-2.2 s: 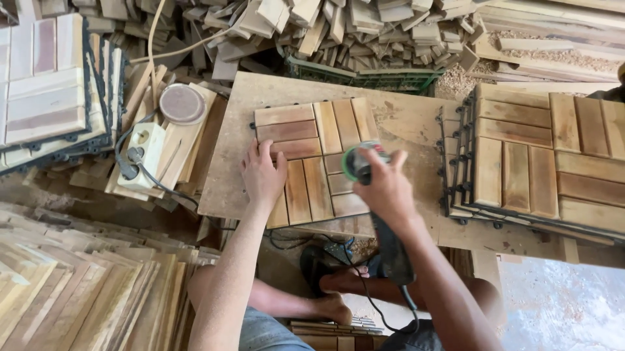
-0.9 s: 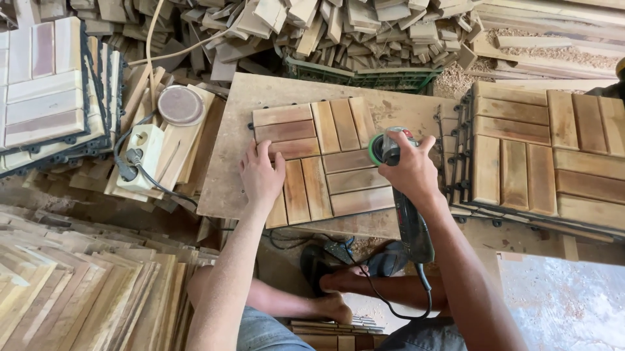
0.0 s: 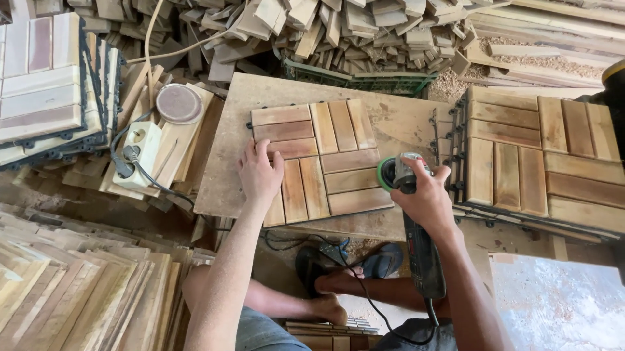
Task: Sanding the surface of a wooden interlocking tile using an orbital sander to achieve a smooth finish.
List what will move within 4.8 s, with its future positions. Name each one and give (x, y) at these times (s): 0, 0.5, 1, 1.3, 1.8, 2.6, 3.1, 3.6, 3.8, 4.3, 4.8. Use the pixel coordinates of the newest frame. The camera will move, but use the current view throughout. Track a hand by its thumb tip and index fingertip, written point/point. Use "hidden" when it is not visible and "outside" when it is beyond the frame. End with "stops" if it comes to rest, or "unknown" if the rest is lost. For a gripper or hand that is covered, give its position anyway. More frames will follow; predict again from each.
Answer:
corded sander with green disc: (415, 222) (369, 233) (390, 235) (407, 233) (361, 244) (404, 245) (369, 252) (420, 252) (412, 254) (372, 251) (418, 243)
right hand: (393, 196)/(404, 161) (346, 215)/(345, 180) (368, 214)/(370, 181) (387, 209)/(394, 175) (337, 232)/(335, 194) (381, 221)/(387, 186) (347, 237)/(344, 201) (396, 226)/(405, 190) (387, 228)/(395, 193) (347, 234)/(347, 196) (396, 215)/(405, 181)

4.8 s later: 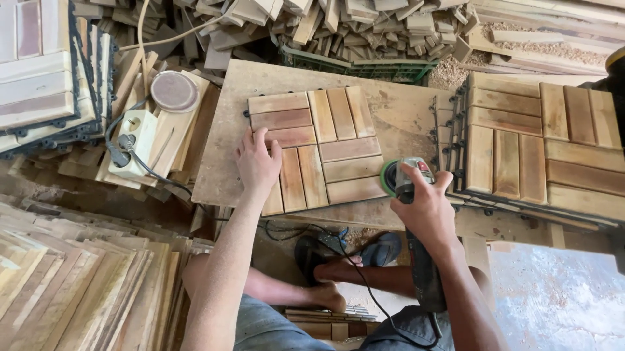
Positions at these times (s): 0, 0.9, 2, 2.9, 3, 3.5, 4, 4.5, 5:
corded sander with green disc: (417, 230) (400, 227) (401, 221) (378, 216) (392, 215) (383, 212) (372, 210) (393, 196) (353, 195)
right hand: (395, 203)/(405, 169) (379, 206)/(384, 171) (380, 200)/(385, 165) (357, 197)/(358, 163) (371, 194)/(375, 160) (362, 192)/(365, 158) (353, 191)/(352, 157) (372, 174)/(380, 139) (328, 177)/(326, 142)

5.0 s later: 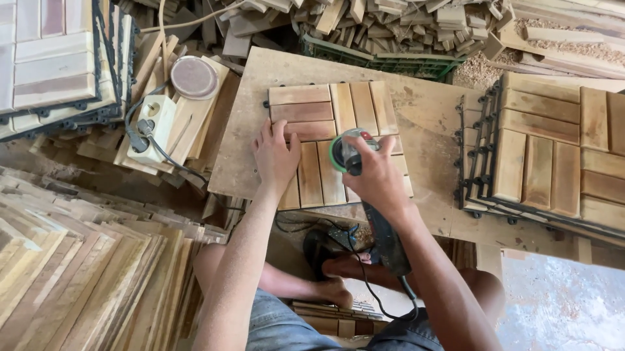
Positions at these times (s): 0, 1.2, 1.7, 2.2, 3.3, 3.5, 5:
corded sander with green disc: (371, 198) (367, 190) (403, 191) (424, 189) (427, 199) (420, 192) (430, 206)
right hand: (346, 178)/(347, 141) (342, 170)/(343, 132) (382, 169)/(387, 133) (407, 163)/(417, 129) (406, 172)/(415, 139) (400, 166)/(409, 133) (408, 180)/(417, 146)

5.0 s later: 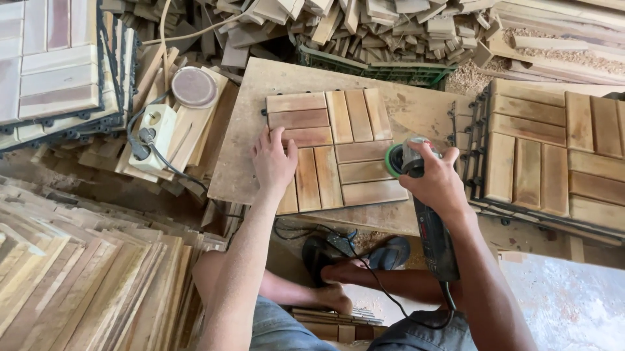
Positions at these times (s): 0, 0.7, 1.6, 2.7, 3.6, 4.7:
corded sander with green disc: (425, 206) (420, 197) (384, 194) (368, 191) (398, 186) (416, 188)
right hand: (403, 181)/(411, 148) (399, 172)/(409, 138) (364, 173)/(366, 139) (346, 169)/(346, 135) (378, 165)/(384, 131) (399, 163)/(407, 130)

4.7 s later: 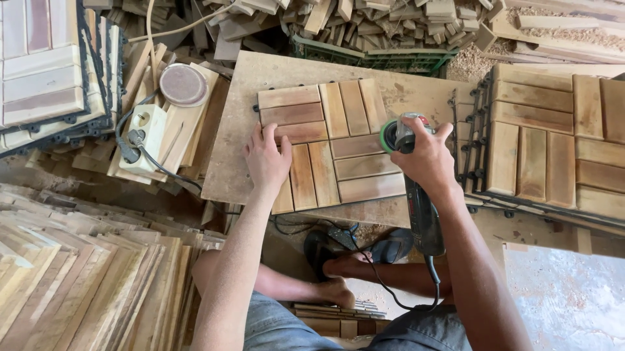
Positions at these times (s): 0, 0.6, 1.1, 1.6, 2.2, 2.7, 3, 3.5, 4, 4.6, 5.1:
corded sander with green disc: (415, 183) (424, 199) (425, 226) (363, 224) (413, 225) (391, 238) (423, 235) (380, 243) (431, 244) (377, 244) (412, 242)
right hand: (397, 158)/(405, 123) (404, 173)/(413, 137) (402, 199)/(412, 161) (338, 206)/(336, 169) (395, 197)/(404, 163) (363, 215)/(368, 181) (402, 206)/(411, 169) (353, 227)/(351, 187) (407, 215)/(419, 179) (350, 226)/(350, 187) (389, 217)/(396, 180)

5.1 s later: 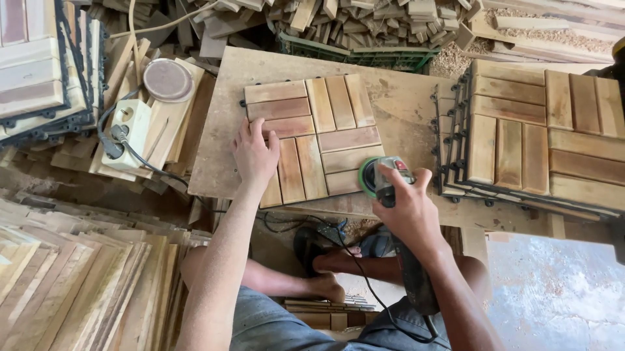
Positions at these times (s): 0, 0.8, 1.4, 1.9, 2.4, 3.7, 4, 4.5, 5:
corded sander with green disc: (399, 230) (364, 228) (400, 218) (374, 214) (398, 212) (369, 203) (396, 194) (364, 192) (378, 184)
right hand: (377, 207)/(383, 170) (338, 208)/(338, 171) (380, 194)/(388, 158) (354, 196)/(354, 160) (379, 187)/(386, 152) (351, 181)/(352, 146) (379, 170)/(387, 135) (343, 170)/(345, 134) (359, 161)/(363, 126)

